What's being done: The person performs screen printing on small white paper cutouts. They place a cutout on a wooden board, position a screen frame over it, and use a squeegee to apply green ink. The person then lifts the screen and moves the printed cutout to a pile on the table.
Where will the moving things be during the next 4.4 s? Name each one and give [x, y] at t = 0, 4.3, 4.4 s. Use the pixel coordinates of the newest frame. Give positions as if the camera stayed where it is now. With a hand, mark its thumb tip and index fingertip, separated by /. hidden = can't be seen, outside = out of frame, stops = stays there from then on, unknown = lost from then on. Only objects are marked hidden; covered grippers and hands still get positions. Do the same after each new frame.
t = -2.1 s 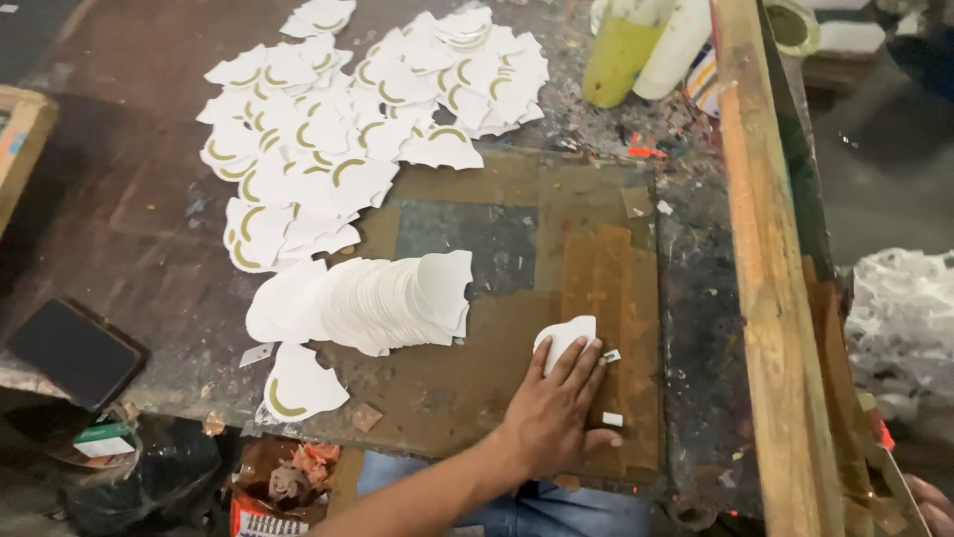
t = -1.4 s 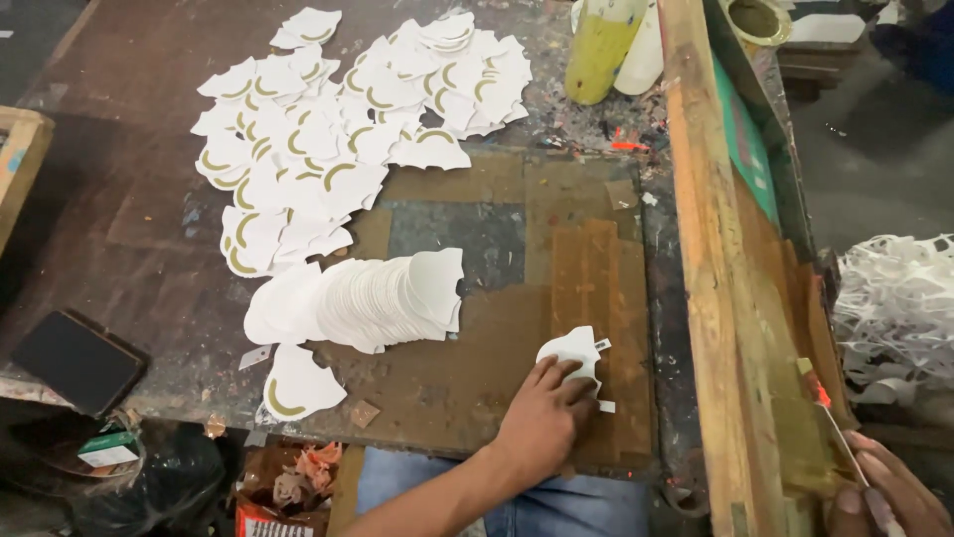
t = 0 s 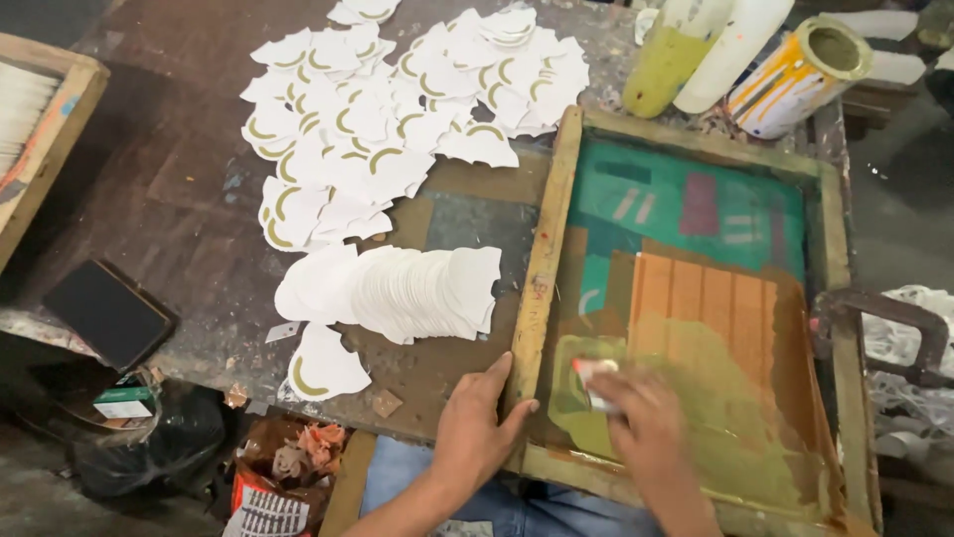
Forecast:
wooden screen printing frame: [693, 321] hidden [804, 332]
small red and white squeegee: [599, 383] hidden [904, 509]
left hand: [532, 407]/[503, 355] [639, 414]/[642, 380] [639, 419]/[643, 388]

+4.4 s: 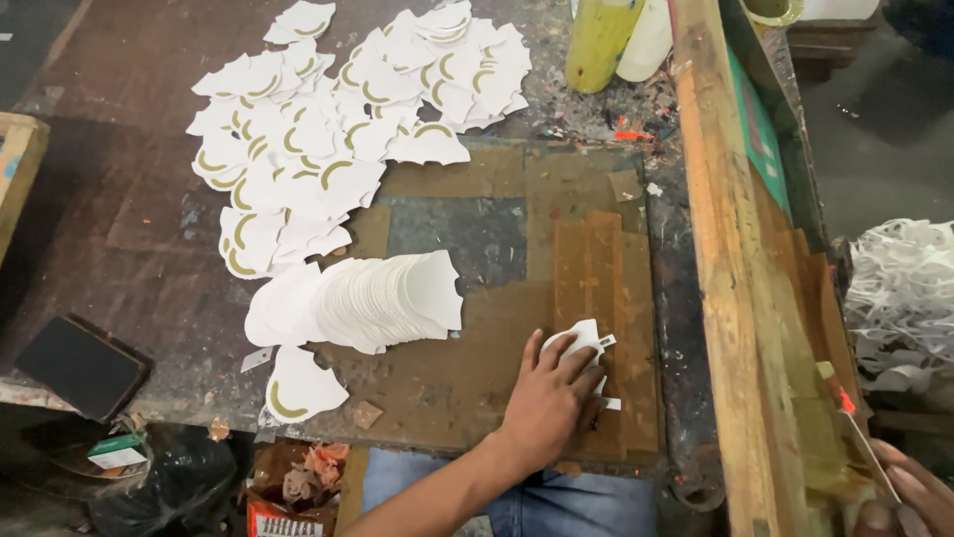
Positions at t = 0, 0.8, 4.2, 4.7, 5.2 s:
wooden screen printing frame: [757, 291] [640, 296] [781, 276] [776, 274] [670, 277]
small red and white squeegee: [868, 450] [573, 432] [886, 436] [884, 439] [635, 419]
left hand: [596, 400]/[598, 368] [495, 396]/[458, 351] [608, 396]/[599, 345] [596, 407]/[592, 371] [525, 392]/[502, 339]
right hand: [913, 505]/[897, 466] [600, 455]/[571, 423] [884, 460]/[876, 444] [892, 476]/[904, 445] [665, 460]/[642, 424]

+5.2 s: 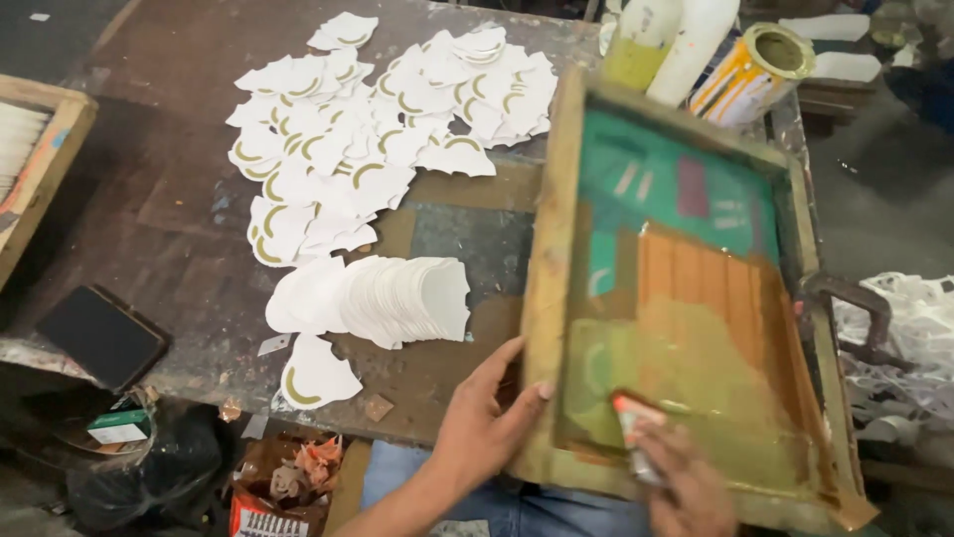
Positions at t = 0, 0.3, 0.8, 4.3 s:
wooden screen printing frame: [686, 298] [652, 315] [650, 311] [784, 315]
small red and white squeegee: [639, 436] [581, 434] [565, 457] [880, 481]
left hand: [548, 391]/[526, 342] [514, 404]/[480, 354] [514, 405]/[482, 355] [619, 494]/[619, 414]
right hand: [666, 478]/[647, 440] [608, 460]/[582, 424] [586, 496]/[561, 459] [897, 506]/[874, 485]

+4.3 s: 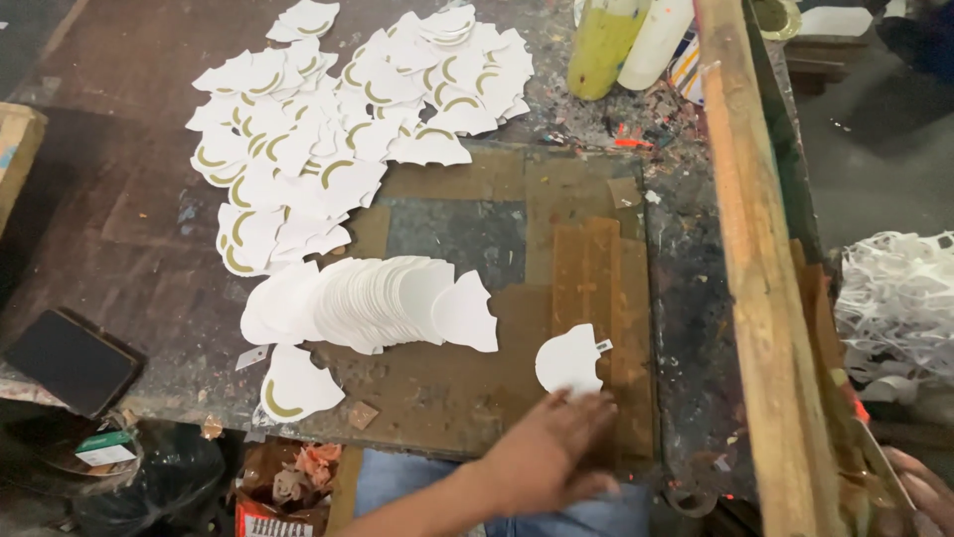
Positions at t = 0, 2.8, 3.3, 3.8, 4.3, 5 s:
wooden screen printing frame: [778, 291] hidden hidden [766, 288] [769, 290] [648, 290]
small red and white squeegee: [879, 455] hidden hidden [875, 446] [872, 448] [583, 434]
white paper cutout: [467, 313] [543, 346] [573, 363] [584, 350] [586, 351] hidden
left hand: [610, 492]/[608, 409] [604, 436]/[570, 358] [632, 502]/[615, 409] [603, 388]/[597, 343] [604, 393]/[595, 350] [497, 380]/[471, 346]

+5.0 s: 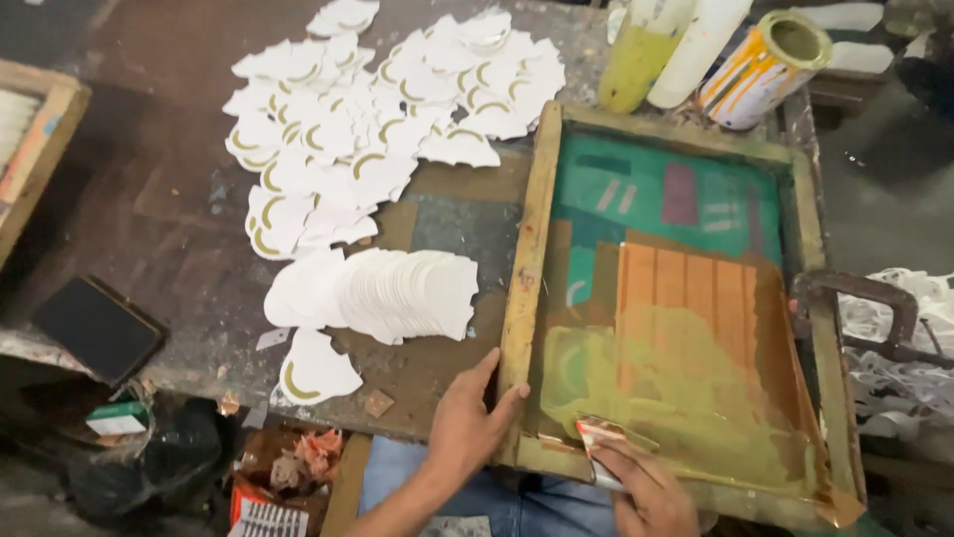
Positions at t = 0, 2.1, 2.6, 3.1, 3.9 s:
wooden screen printing frame: [678, 310] hidden hidden [810, 313] [681, 309]
small red and white squeegee: [602, 450] hidden hidden [911, 482] [623, 449]
white paper cutout: hidden [539, 354] [548, 354] [581, 353] hidden
left hand: [520, 389]/[495, 352] [544, 425]/[552, 387] [542, 407]/[554, 386] [640, 464]/[616, 373] [529, 401]/[523, 355]

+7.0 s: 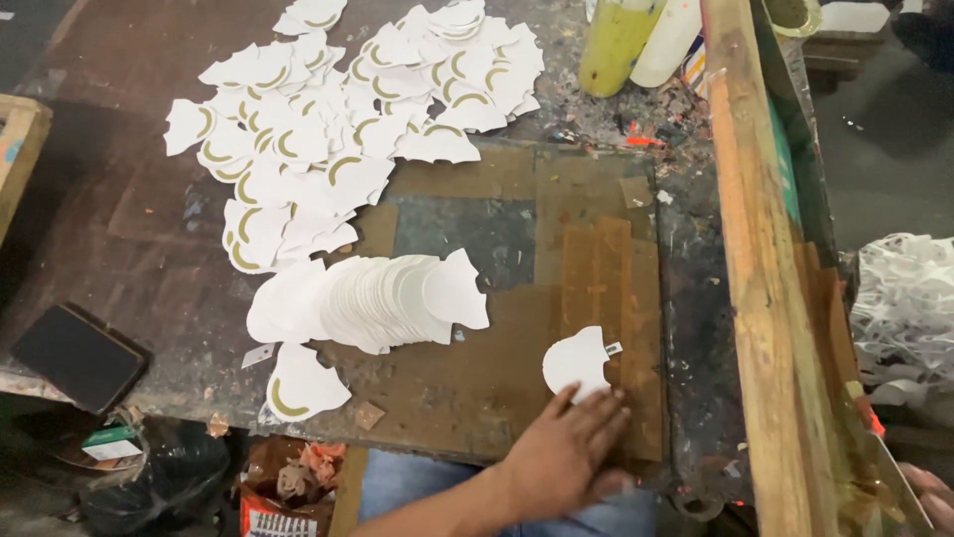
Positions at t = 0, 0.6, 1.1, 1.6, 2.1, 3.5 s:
wooden screen printing frame: [783, 291] [775, 292] [768, 292] [654, 299] [646, 302] hidden
small red and white squeegee: [888, 459] [879, 457] [871, 454] [595, 443] [558, 390] hidden
left hand: [625, 496]/[620, 413] [609, 405]/[601, 355] [598, 441]/[603, 369] [500, 379]/[480, 346] [496, 398]/[471, 353] [532, 381]/[492, 325]

